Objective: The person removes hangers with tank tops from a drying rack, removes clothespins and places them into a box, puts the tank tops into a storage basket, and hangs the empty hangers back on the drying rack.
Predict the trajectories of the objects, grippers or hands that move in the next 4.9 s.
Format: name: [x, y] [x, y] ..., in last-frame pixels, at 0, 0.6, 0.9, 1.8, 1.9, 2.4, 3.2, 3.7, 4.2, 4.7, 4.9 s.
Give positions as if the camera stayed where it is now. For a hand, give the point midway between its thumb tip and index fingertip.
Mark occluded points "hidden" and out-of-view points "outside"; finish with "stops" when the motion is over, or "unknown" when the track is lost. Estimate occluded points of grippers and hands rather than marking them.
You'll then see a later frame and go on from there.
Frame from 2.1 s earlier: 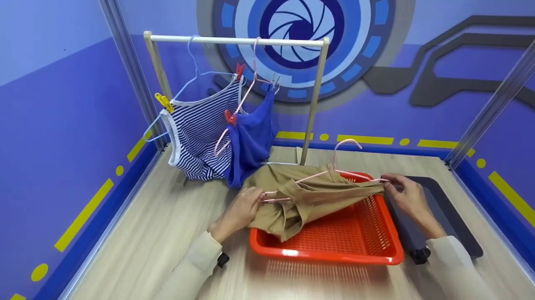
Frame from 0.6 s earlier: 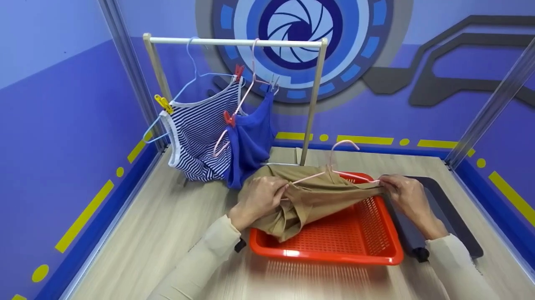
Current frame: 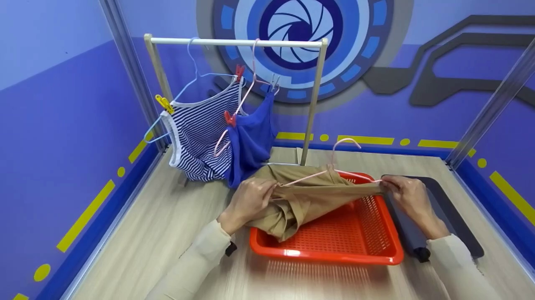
tan tank top: [296, 199] [294, 199] [292, 199] [289, 205] stops
pink hanger: [328, 175] [332, 176] [332, 175] [334, 178] [334, 178] [333, 177] [329, 175] [320, 173] [309, 163] [300, 156] [295, 151]
left hand: [279, 188] [269, 191] [262, 192] [252, 197] [255, 198] [258, 190] [266, 186] [256, 186] [249, 184] [243, 183] [239, 182]
right hand: [385, 184] [391, 182] [391, 181] [393, 183] [393, 183] [392, 182] [383, 181] [383, 187] [377, 197] stops

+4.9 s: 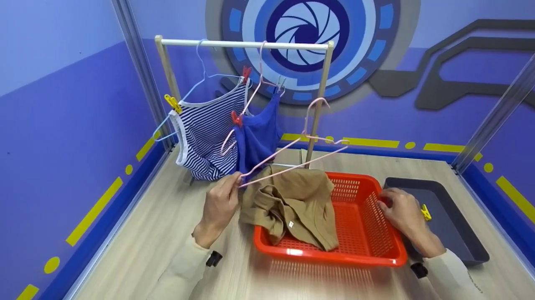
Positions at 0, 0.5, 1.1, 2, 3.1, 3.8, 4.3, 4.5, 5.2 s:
pink hanger: [300, 152] [287, 138] [276, 125] [268, 107] [289, 91] [295, 99] [301, 99] stops
left hand: [244, 181] [233, 176] [227, 167] [221, 154] [254, 119] [264, 129] [266, 141] [265, 149] [263, 184]

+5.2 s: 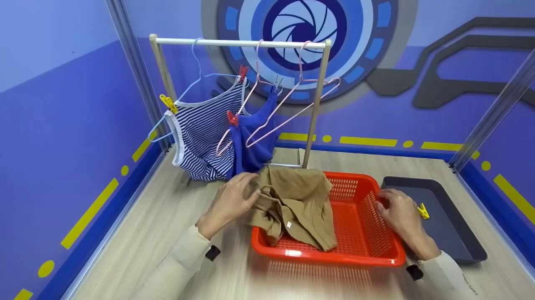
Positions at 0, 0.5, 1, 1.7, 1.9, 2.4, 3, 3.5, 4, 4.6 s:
left hand: [261, 184] [254, 199] [260, 195] [259, 178] [263, 173] [291, 174] [303, 196] [279, 176] [272, 179] [270, 171]

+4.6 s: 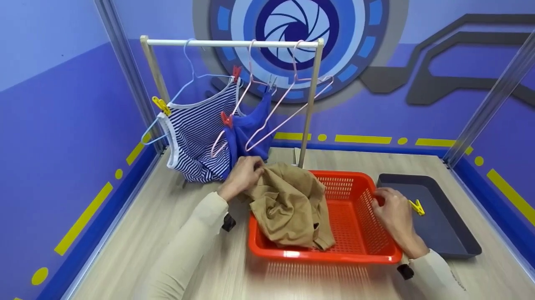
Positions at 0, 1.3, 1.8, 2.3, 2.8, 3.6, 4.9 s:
tan tank top: [289, 204] [301, 214] stops
pink hanger: [244, 96] [244, 96] [244, 96] [244, 96] [244, 96] [245, 96] [231, 86]
red clothespin: [226, 119] [226, 119] [226, 119] [226, 119] [226, 119] [227, 120] [210, 111]
gray clothespin: [272, 83] [272, 83] [272, 83] [272, 83] [272, 83] [272, 83] [264, 74]
red plastic basket: [324, 218] [324, 218] [324, 218] [324, 218] [321, 215] [317, 209] [318, 209]
left hand: [266, 172] [319, 173] [283, 146] [232, 127] [228, 135] [230, 140] [213, 132]

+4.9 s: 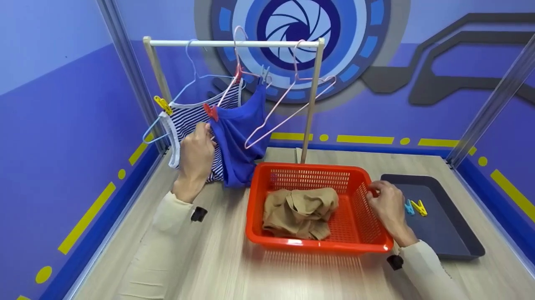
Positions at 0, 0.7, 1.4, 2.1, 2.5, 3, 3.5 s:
pink hanger: [232, 87] [222, 82] [220, 80] [242, 89] [234, 93] [220, 99] [264, 118]
blue tank top: [239, 137] [231, 137] [233, 144] [243, 151] [233, 157] [229, 175] [260, 180]
red clothespin: [211, 112] [189, 116] [170, 127] [180, 137] [162, 151] [131, 164] [181, 158]
gray clothespin: [265, 74] [257, 69] [268, 63] [304, 70] [302, 68] [300, 70] [342, 98]
left hand: [214, 132] [192, 137] [174, 153] [184, 160] [166, 173] [138, 185] [184, 180]

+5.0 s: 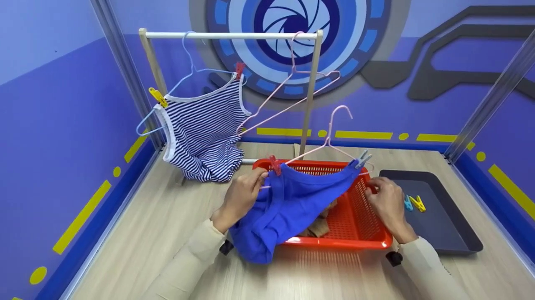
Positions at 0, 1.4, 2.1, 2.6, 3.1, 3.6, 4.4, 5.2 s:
pink hanger: [323, 158] [319, 171] stops
red clothespin: [275, 165] [266, 180] stops
gray clothespin: [363, 160] [364, 168] [364, 167] [365, 168] [364, 168] [364, 169] [379, 161] [409, 190]
left hand: [269, 179] [264, 190] stops
right hand: [370, 188] [370, 187] [374, 164] [369, 168] [369, 169] [371, 167] [384, 160] [406, 195]

